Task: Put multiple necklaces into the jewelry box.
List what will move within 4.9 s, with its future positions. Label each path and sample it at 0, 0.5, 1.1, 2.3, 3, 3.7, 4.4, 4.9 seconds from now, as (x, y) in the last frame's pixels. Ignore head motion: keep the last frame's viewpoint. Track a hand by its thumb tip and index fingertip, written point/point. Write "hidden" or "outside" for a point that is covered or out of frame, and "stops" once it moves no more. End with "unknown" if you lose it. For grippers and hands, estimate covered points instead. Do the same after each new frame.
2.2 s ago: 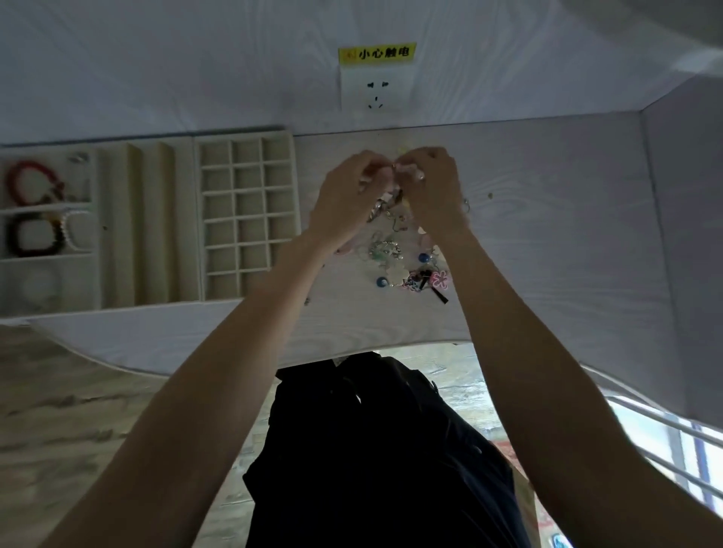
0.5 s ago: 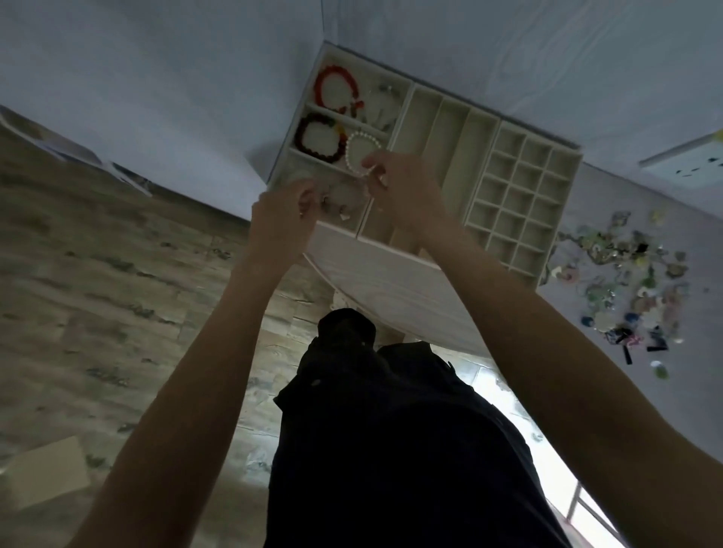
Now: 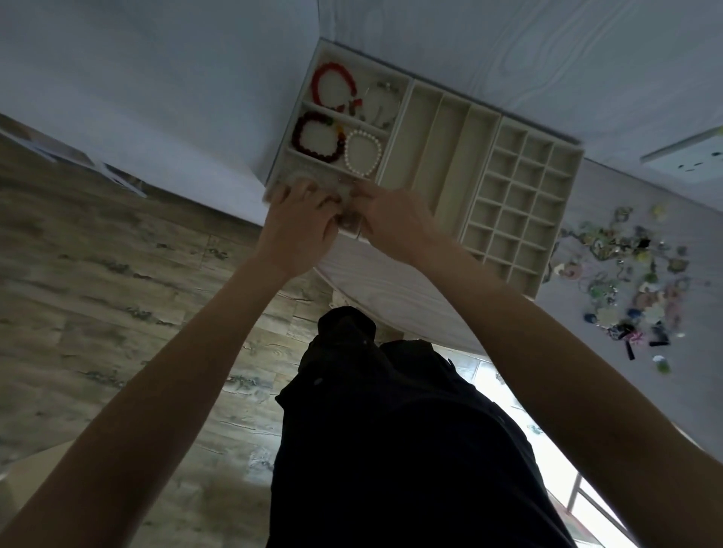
dark thin chain necklace: hidden hidden hidden (582, 238) (562, 232) (669, 239) (581, 218) (420, 171)
left hand: (333, 217)/(332, 216) (326, 205)/(335, 196) (319, 213)/(327, 209) (559, 258)/(553, 243) (548, 257)/(542, 254) (648, 199)/(658, 211) (508, 195)/(520, 201) (380, 214)/(374, 209)
right hand: (360, 209)/(347, 197) (359, 210)/(348, 208) (358, 214)/(347, 209) (592, 289)/(589, 270) (578, 232)/(578, 228) (651, 249)/(650, 244) (637, 208)/(616, 219) (458, 143)/(451, 131)

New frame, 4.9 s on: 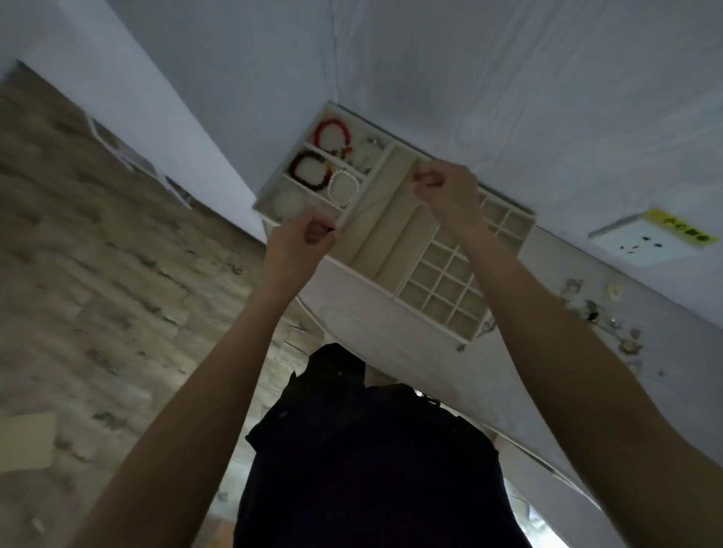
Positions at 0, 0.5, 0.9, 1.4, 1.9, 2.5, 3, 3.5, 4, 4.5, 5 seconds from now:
left hand: (335, 231)/(331, 227) (338, 242)/(336, 231) (330, 242)/(335, 239) (345, 245)/(347, 248) (337, 255)/(344, 249) (331, 260)/(328, 258) (329, 261)/(324, 263) (331, 262)/(328, 261) (455, 275)/(463, 272) (501, 328)/(501, 308) (473, 333)/(482, 314)
right hand: (412, 188)/(409, 179) (403, 155)/(400, 151) (405, 149)/(399, 148) (393, 177)/(392, 175) (394, 175)/(396, 172) (389, 178)/(392, 169) (392, 170)/(399, 169) (393, 164)/(391, 159) (501, 286)/(487, 279) (565, 373)/(562, 355) (511, 327)/(511, 322)

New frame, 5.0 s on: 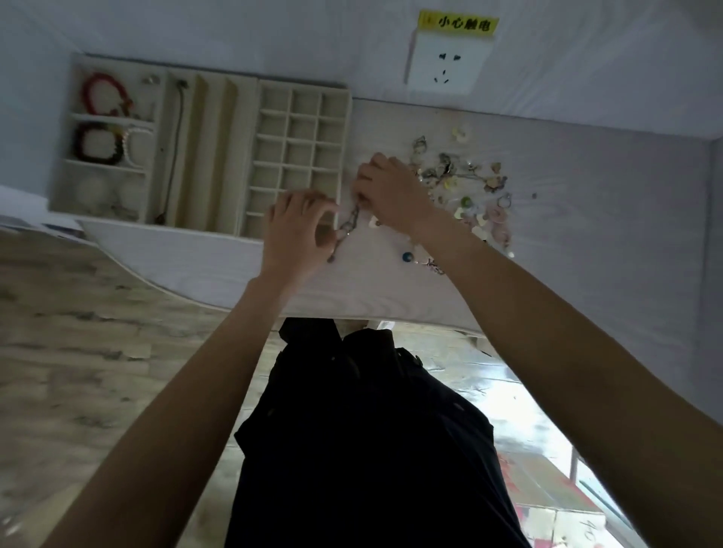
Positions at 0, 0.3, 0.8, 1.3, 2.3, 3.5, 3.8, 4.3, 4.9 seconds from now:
thin silver chain necklace: (348, 227) (362, 218) (377, 206) (383, 204) (345, 194) (167, 161) (171, 151) (186, 152) (182, 163)
left hand: (332, 238)/(332, 215) (350, 219)/(345, 211) (374, 200)/(371, 195) (375, 198)/(370, 193) (319, 199)/(324, 187) (127, 235)/(120, 233) (140, 216)/(128, 210) (164, 210)/(168, 215) (154, 234)/(168, 224)
right hand: (379, 216)/(373, 211) (386, 195)/(384, 195) (388, 194)/(382, 190) (402, 183)/(394, 177) (370, 195)/(363, 206) (186, 87)/(189, 91) (173, 69)/(180, 70) (190, 77)/(191, 85) (181, 111)/(203, 112)

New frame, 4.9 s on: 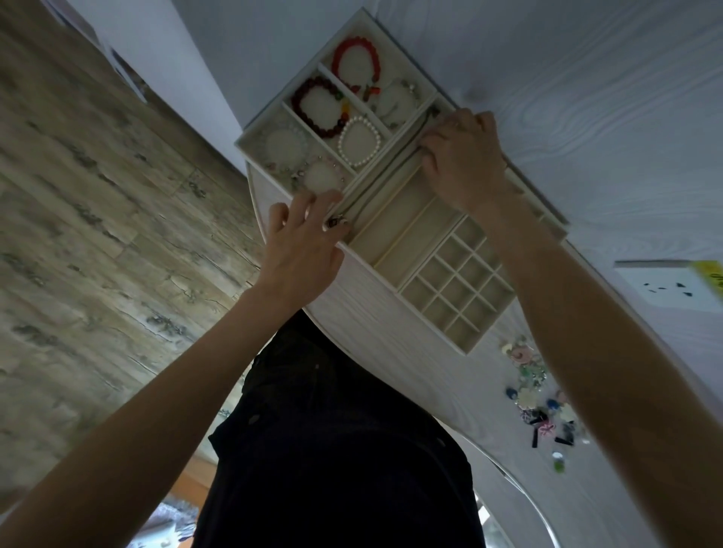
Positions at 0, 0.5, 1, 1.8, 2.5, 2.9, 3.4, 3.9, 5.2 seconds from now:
thin silver chain necklace: (386, 184) (384, 190) (384, 191) (390, 185) (389, 182) (402, 178) stops
thin chain necklace with clasp: (586, 348) (586, 348) (586, 348) (586, 348) (586, 348) (586, 348) (586, 348) (562, 329) (600, 339)
left hand: (330, 243)/(338, 232) (329, 241)/(338, 222) (321, 251)/(335, 237) (302, 253)/(336, 236) (310, 253)/(338, 237) (442, 250)/(439, 242) (520, 368)/(535, 357) (525, 336)/(556, 325) (593, 324)/(585, 328)
right hand: (428, 146)/(432, 148) (418, 167)/(414, 163) (422, 169)/(420, 169) (434, 159)/(433, 159) (442, 149)/(444, 138) (539, 240)/(524, 228) (561, 418)/(562, 402) (609, 358)/(601, 354) (649, 388)/(645, 381)

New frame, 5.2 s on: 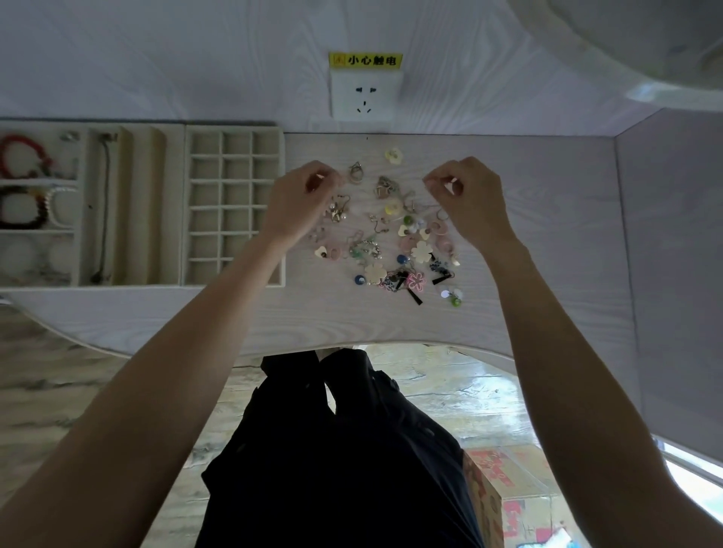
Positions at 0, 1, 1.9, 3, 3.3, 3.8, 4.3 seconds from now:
thin chain necklace with clasp: (382, 180) (206, 216) (128, 196) (143, 214) (141, 215) (138, 214) (135, 213)
left hand: (334, 176)/(340, 184) (150, 244)/(147, 228) (109, 281)/(102, 270) (122, 286)/(126, 272) (124, 289)/(131, 276) (121, 287)/(125, 281) (111, 287)/(115, 280)
right hand: (428, 183)/(425, 180) (241, 194)/(241, 214) (108, 120)/(124, 130) (129, 170)/(144, 168) (127, 165)/(145, 159) (132, 167)/(149, 163) (126, 173)/(150, 166)

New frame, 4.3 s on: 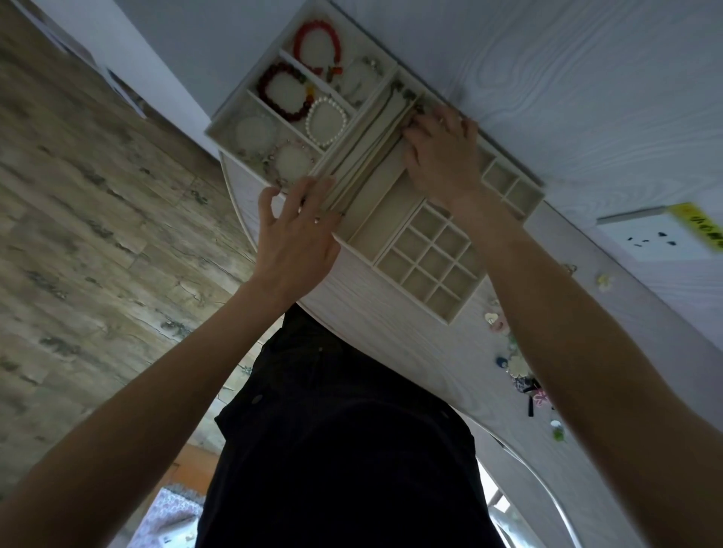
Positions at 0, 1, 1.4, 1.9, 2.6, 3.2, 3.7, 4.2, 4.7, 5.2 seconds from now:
fine silver pendant necklace: hidden hidden (534, 341) (534, 341) (534, 341) (528, 334) (549, 343) (582, 337) (581, 315) (565, 185)
left hand: (326, 228)/(325, 219) (407, 242)/(414, 236) (498, 359)/(509, 348) (477, 350)/(492, 343) (507, 305)/(497, 298) (505, 297)/(515, 281) (544, 319)/(549, 319) (576, 299)/(603, 296) (536, 274)/(579, 257) (519, 102)/(521, 156)
right hand: (408, 142)/(411, 136) (490, 199)/(481, 185) (534, 406)/(543, 390) (546, 398)/(548, 393) (556, 351)/(555, 335) (536, 356)/(540, 349) (554, 351)/(560, 333) (580, 344)/(576, 348) (588, 314)/(579, 322) (571, 197)/(566, 205)

